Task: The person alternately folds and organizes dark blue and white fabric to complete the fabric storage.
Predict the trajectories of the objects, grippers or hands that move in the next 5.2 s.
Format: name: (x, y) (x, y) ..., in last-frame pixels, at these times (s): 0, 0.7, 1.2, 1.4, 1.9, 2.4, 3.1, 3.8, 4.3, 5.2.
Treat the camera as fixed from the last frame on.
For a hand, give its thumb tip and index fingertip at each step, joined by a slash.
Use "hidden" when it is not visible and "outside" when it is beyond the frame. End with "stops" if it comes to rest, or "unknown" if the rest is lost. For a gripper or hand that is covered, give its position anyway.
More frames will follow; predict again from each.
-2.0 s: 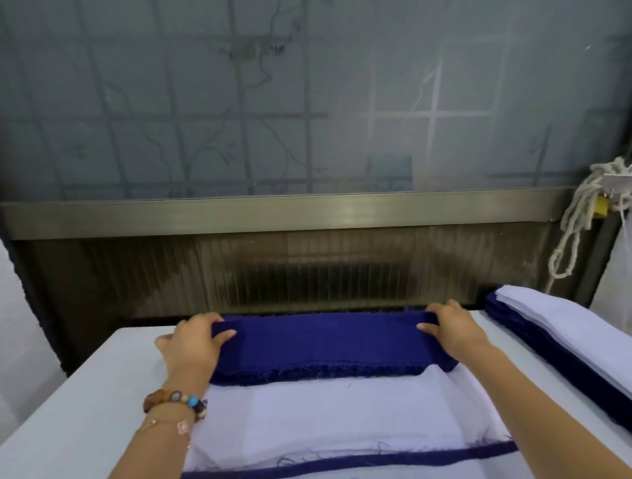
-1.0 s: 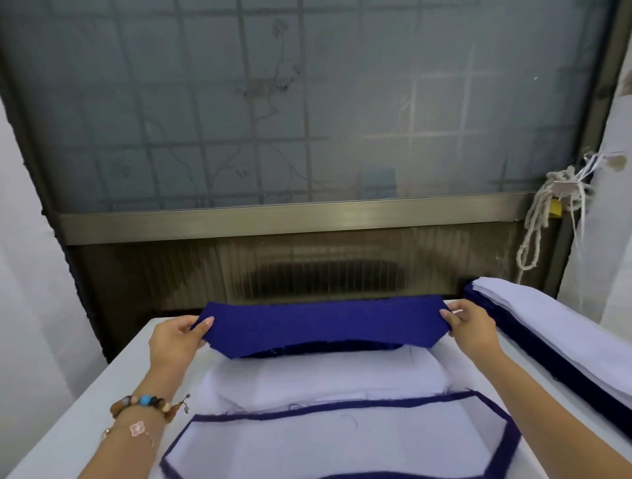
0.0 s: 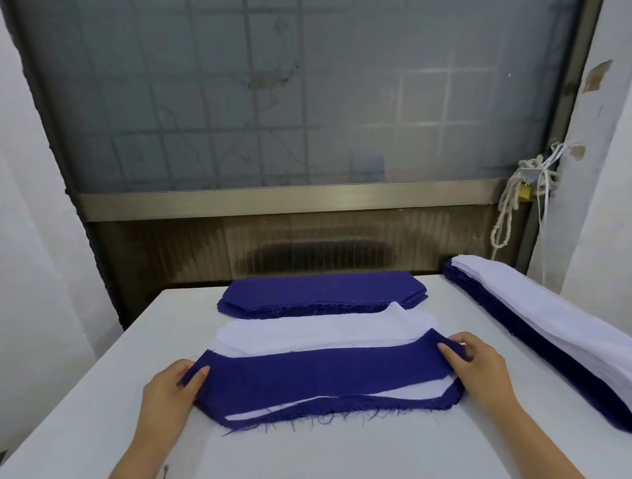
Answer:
dark blue fabric piece: (322, 373) (326, 377) (327, 377) (327, 378) (339, 374) stops
left hand: (206, 366)/(207, 374) (205, 368)/(202, 377) (189, 378)/(201, 368) (220, 374)/(223, 369) (254, 337)/(255, 337) (311, 284)/(314, 282) (311, 278)/(310, 270) (312, 279)/(313, 269) (311, 279)/(313, 276) (288, 279)/(291, 275)
right hand: (440, 343)/(442, 347) (445, 355)/(452, 363) (450, 359)/(441, 359) (434, 361)/(427, 362) (398, 331)/(399, 338) (329, 286)/(319, 283) (318, 279)/(321, 273) (318, 279)/(322, 277) (320, 281)/(319, 271) (339, 280)/(343, 274)

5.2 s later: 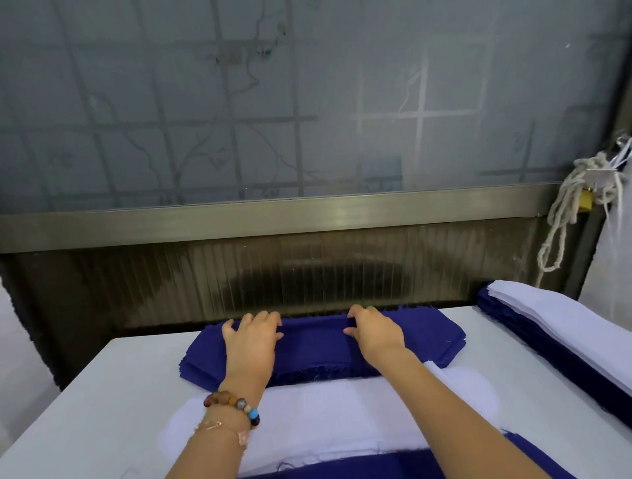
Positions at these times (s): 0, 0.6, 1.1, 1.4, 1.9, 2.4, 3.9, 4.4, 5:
dark blue fabric piece: (321, 341) (328, 341) (321, 331) (328, 407) outside outside (347, 470) stops
left hand: (277, 325)/(282, 319) (220, 339)/(207, 335) (169, 329)/(177, 333) (145, 421)/(147, 437) outside outside (340, 388)/(334, 387) (339, 378)/(333, 386) (340, 387)/(338, 389)
right hand: (347, 323)/(352, 313) (435, 329)/(444, 312) (464, 314)/(471, 319) (509, 378)/(519, 391) (553, 465)/(536, 461) (538, 464)/(544, 433) (342, 396)/(347, 389) (335, 390)/(342, 385) (336, 390)/(331, 368)

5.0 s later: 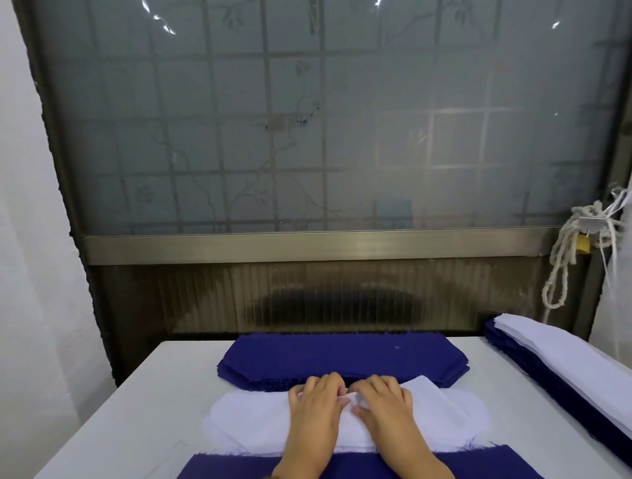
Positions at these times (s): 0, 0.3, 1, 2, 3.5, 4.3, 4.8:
white fabric piece: (349, 420) (351, 419) (360, 417) (347, 438) outside stops
left hand: (350, 393)/(348, 394) (348, 393)/(346, 394) (286, 400)/(268, 401) (205, 423)/(196, 438) outside (346, 399)/(340, 394) (350, 401)/(342, 401)
right hand: (347, 397)/(344, 378) (361, 401)/(364, 386) (463, 400)/(468, 384) (491, 413)/(507, 406) (491, 478)/outside (352, 404)/(355, 394) (353, 401)/(356, 396)

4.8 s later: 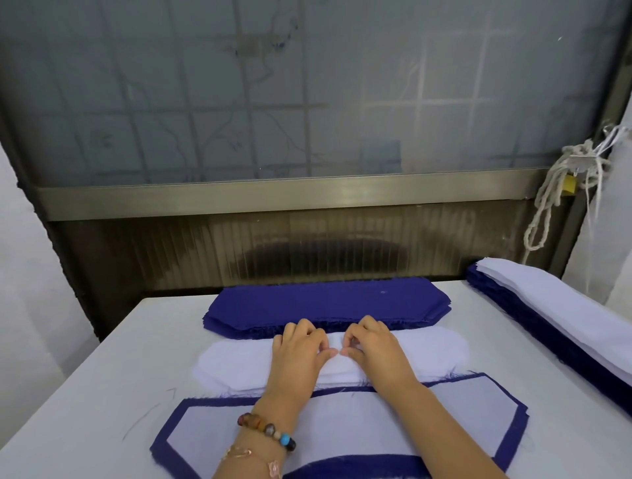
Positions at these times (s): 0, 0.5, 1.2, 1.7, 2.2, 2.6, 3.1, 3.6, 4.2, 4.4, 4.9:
white fabric piece: (335, 359) (334, 360) (336, 355) (332, 354) (332, 354) (338, 413) (336, 415) (354, 405) stops
left hand: (337, 343)/(329, 343) (337, 343)/(329, 334) (287, 346)/(279, 339) (227, 349)/(219, 349) (197, 343)/(188, 350) (207, 415)/(199, 417) (189, 419)/(188, 402) (203, 405)/(205, 377) (321, 329)/(322, 305) (320, 308)/(324, 299) (323, 289)/(318, 281)
right hand: (340, 343)/(343, 338) (336, 343)/(337, 325) (406, 333)/(398, 324) (443, 329)/(442, 322) (477, 334)/(482, 348) (489, 386)/(494, 383) (489, 394)/(496, 377) (492, 380)/(485, 365) (352, 324)/(343, 309) (340, 303)/(333, 296) (325, 288)/(329, 281)

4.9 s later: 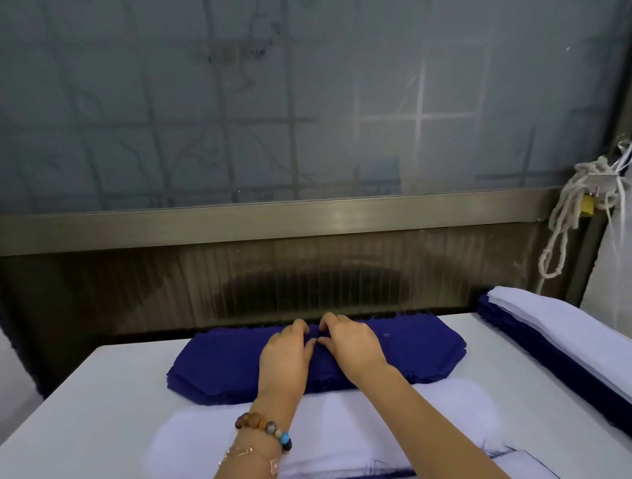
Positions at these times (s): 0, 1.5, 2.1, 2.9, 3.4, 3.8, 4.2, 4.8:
dark blue fabric piece: (318, 354) (325, 350) (322, 342) outside outside outside outside outside
left hand: (315, 332)/(309, 322) (229, 346)/(205, 346) (198, 333)/(190, 338) outside outside outside outside (223, 436)/(230, 437)
right hand: (317, 331)/(322, 321) (424, 336)/(427, 329) (442, 324)/(451, 327) (545, 474)/outside outside/(540, 470) outside outside (425, 414)/(420, 417)

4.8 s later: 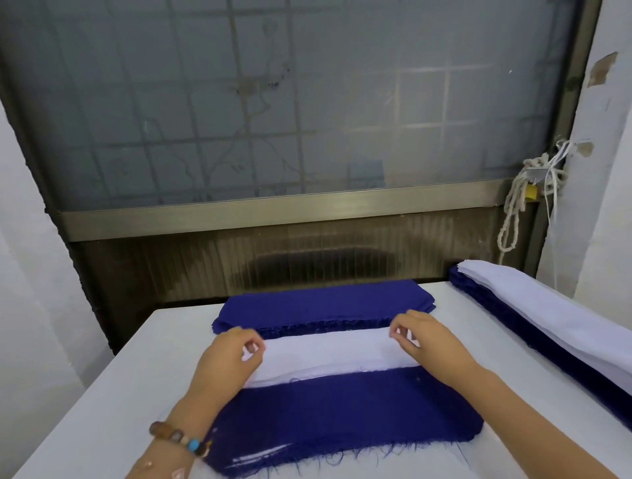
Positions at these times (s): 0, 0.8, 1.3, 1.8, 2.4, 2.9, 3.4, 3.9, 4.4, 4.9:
dark blue fabric piece: (324, 303) (324, 303) (323, 305) (323, 306) (327, 307) (325, 288) (334, 380) (334, 404) (339, 403) (340, 404)
left hand: (261, 348)/(265, 348) (315, 293)/(311, 289) (315, 292)/(309, 295) (314, 294)/(313, 290) (250, 298)/(240, 296) (227, 281)/(226, 291) (212, 379)/(206, 390) (195, 405)/(194, 392) (197, 408)/(197, 407) (236, 371)/(239, 354)
right hand: (393, 335)/(390, 337) (325, 293)/(331, 288) (327, 295)/(331, 294) (327, 295)/(326, 284) (397, 291)/(404, 286) (436, 280)/(437, 285) (479, 360)/(486, 371) (460, 363)/(470, 375) (464, 365)/(469, 372) (434, 340)/(426, 328)

